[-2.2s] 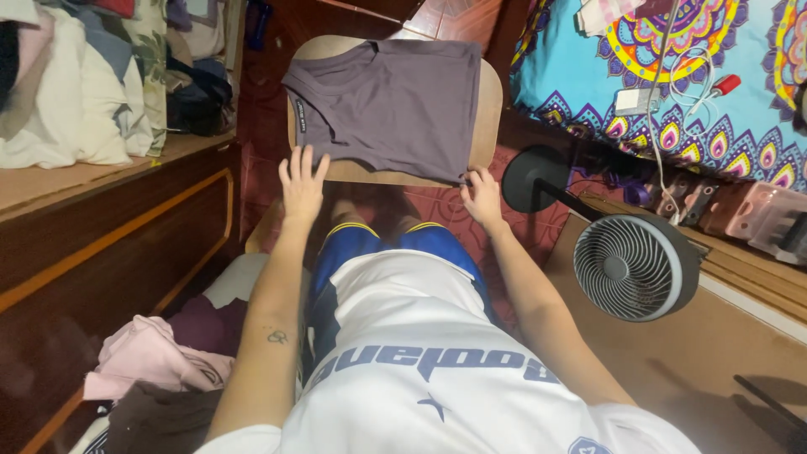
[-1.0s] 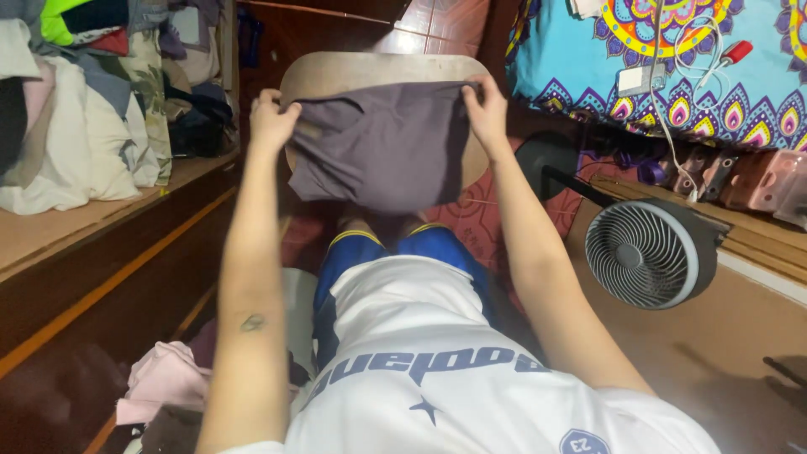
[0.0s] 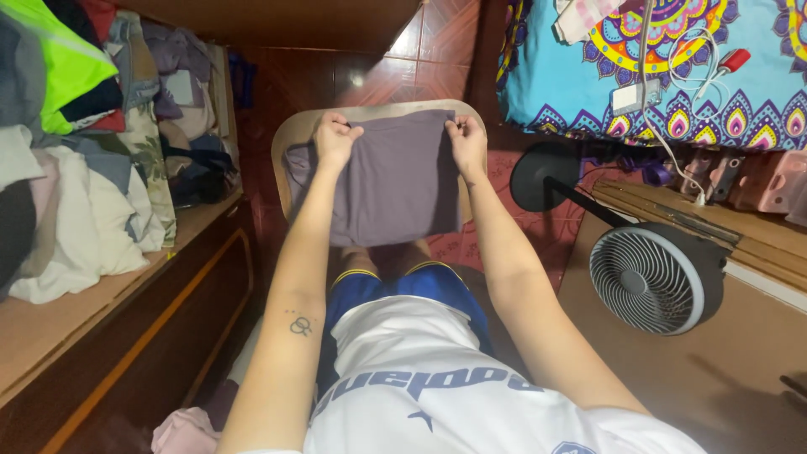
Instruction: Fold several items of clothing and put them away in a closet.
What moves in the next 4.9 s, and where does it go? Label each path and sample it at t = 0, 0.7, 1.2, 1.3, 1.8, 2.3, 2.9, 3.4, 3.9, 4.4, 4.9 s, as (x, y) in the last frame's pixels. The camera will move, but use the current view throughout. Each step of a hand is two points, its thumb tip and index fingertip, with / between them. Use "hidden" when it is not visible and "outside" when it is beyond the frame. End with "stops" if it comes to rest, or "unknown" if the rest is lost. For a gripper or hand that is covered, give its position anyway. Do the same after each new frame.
mauve sleeveless top: (381, 179) (378, 176) (373, 180) (375, 175) (370, 161) (370, 164) (382, 171) (379, 172) (376, 196) (372, 201) (367, 195)
left hand: (362, 130)/(343, 121) (303, 162)/(298, 149) (360, 264)/(363, 239) (373, 256)/(379, 234) (361, 191)/(349, 190) (366, 202)/(365, 195) (324, 246)/(325, 224) (299, 231)/(292, 214) (367, 162)/(355, 148) (359, 177)/(349, 181) (319, 182)/(296, 181)
right hand: (448, 121)/(452, 123) (450, 208)/(452, 191) (456, 241)/(448, 229) (454, 235)/(454, 224) (449, 175)/(458, 162) (451, 190)/(452, 181) (460, 192)/(466, 186) (462, 190)/(477, 177) (439, 161)/(439, 127) (445, 190)/(443, 179) (405, 204)/(398, 183)

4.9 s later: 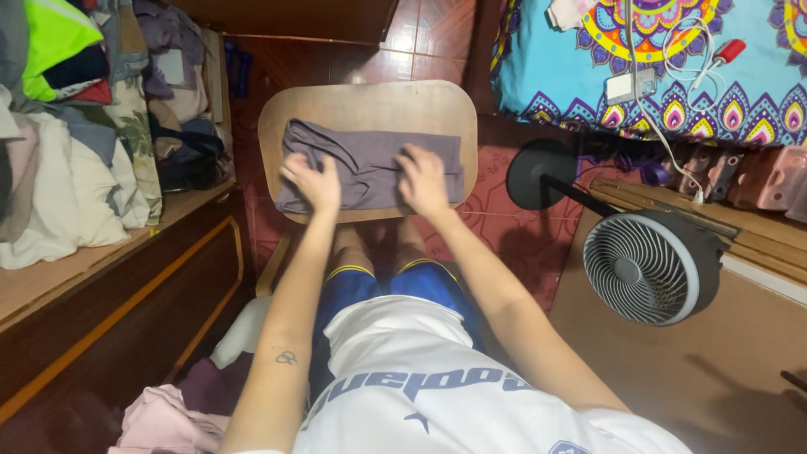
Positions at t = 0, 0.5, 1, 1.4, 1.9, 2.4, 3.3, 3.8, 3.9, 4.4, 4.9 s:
mauve sleeveless top: (371, 169) (370, 177) (364, 168) (366, 171) (363, 164) (362, 163) (376, 166) (379, 152) (377, 155) (367, 144) (289, 138)
left hand: (324, 156)/(301, 154) (296, 133)/(288, 128) (295, 128)/(290, 124) (291, 134)/(292, 119) (272, 134)/(264, 127) (362, 156)/(346, 165) (356, 157)/(337, 145) (323, 142)/(297, 122) (324, 143)/(293, 123) (393, 169)/(384, 137) (302, 150)/(314, 137)
right hand: (409, 178)/(402, 155) (358, 174)/(351, 163) (363, 177)/(348, 155) (367, 181)/(347, 165) (425, 172)/(437, 144) (439, 160)/(430, 181) (454, 151)/(458, 147) (447, 148)/(471, 144) (445, 146)/(465, 148) (447, 147)/(461, 146) (310, 131)/(322, 96)

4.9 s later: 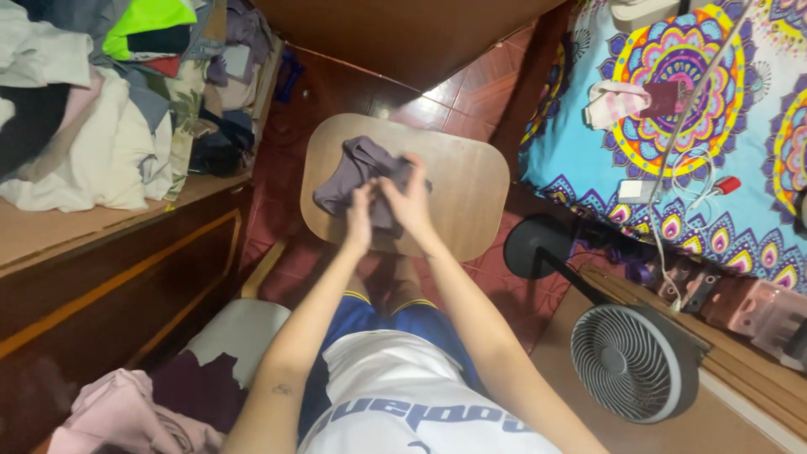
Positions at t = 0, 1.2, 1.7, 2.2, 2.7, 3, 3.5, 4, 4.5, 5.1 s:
mauve sleeveless top: (366, 180) (273, 189) outside outside outside outside outside outside hidden hidden
left hand: (366, 191)/(378, 181) (284, 184)/(309, 168) outside outside outside outside outside outside outside outside
right hand: (384, 179)/(406, 153) (279, 234)/(264, 197) outside outside outside outside outside outside outside outside

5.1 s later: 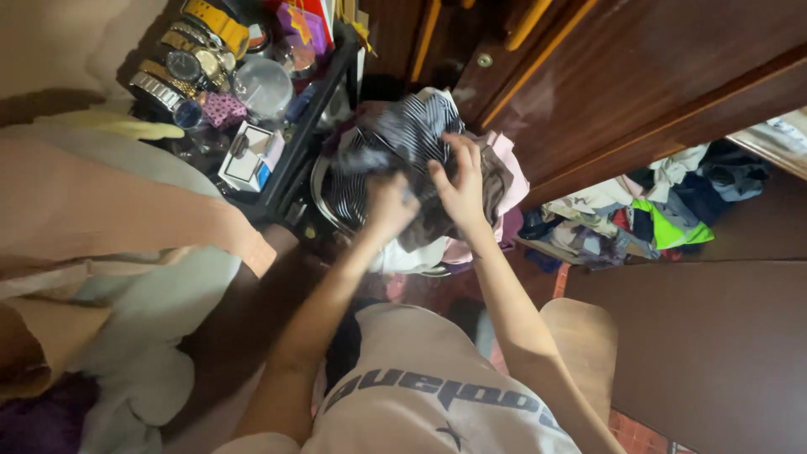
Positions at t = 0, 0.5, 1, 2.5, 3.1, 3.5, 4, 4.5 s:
navy and white striped garment: (393, 149) (433, 202) (459, 199) (396, 214) (401, 226) (423, 262) (425, 338) (425, 338)
cream white garment: hidden (416, 149) (416, 149) (374, 149) (423, 92) (537, 150) (445, 247) (548, 371)
tan top with drawstrings: hidden hidden hidden hidden (395, 183) (395, 183) (398, 181) (632, 359)
left hand: (413, 198)/(404, 188) (410, 198)/(399, 172) (428, 207)/(423, 168) (419, 230)/(402, 184) (414, 223)/(397, 184) (411, 200)/(382, 194) (370, 188)/(366, 180) (460, 233)/(455, 193)
right hand: (431, 167)/(445, 138) (462, 208)/(459, 180) (497, 181)/(498, 161) (419, 132)/(442, 122) (482, 94)/(504, 50) (593, 152)/(639, 125) (408, 312)/(417, 264) (486, 244)/(466, 239)

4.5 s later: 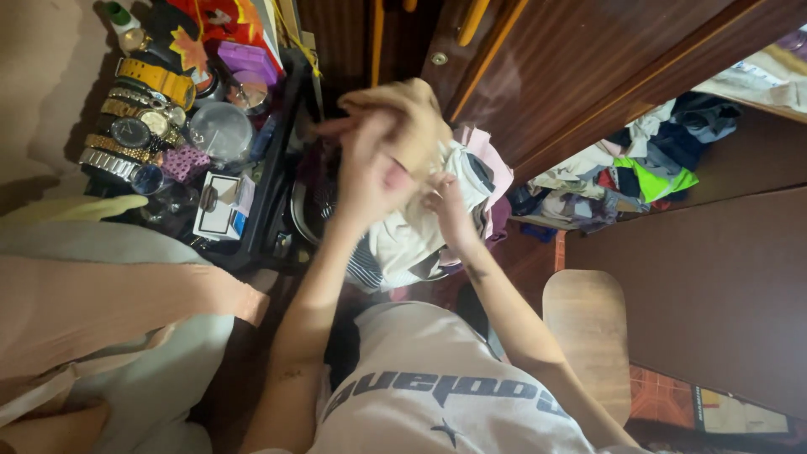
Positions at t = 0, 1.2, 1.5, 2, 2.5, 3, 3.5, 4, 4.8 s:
tan top with drawstrings: (403, 120) (464, 199) (540, 186) (710, 264) outside outside outside outside outside
dusty rose garment: hidden (386, 146) (435, 192) (422, 232) (422, 232) (422, 232) hidden hidden hidden
left hand: (415, 164)/(401, 120) (362, 151)/(368, 124) (445, 184)/(424, 149) (623, 210)/(616, 200) outside outside outside outside outside
right hand: (451, 178)/(432, 177) (475, 189)/(479, 169) (596, 150)/(580, 143) (783, 227)/(755, 208) outside outside outside outside outside

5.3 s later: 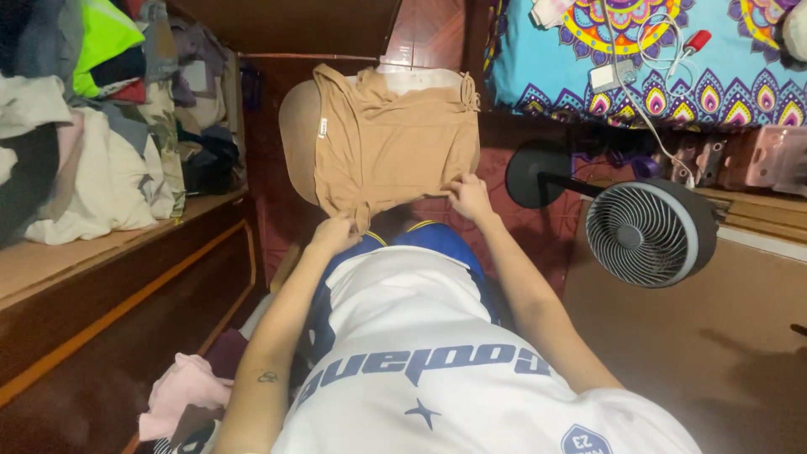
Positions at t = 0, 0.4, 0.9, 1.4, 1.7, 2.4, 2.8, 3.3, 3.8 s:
tan top with drawstrings: (395, 141) (391, 150) (397, 157) (391, 157) (382, 150) (376, 155) (371, 160) (377, 83) (384, 126)
left hand: (357, 232)/(354, 228) (337, 157)/(332, 153) (338, 92)/(316, 101) (303, 100)/(303, 101) (289, 119)/(288, 123) (281, 136)/(280, 132) (263, 127)/(255, 123) (233, 75)/(214, 66) (305, 195)/(300, 191)
right hand: (448, 193)/(444, 186) (461, 161)/(465, 148) (452, 135)/(474, 121) (470, 140)/(466, 135) (448, 132)/(457, 131) (440, 126)/(446, 117) (459, 167)/(457, 162) (506, 86)/(515, 68) (458, 165)/(464, 158)

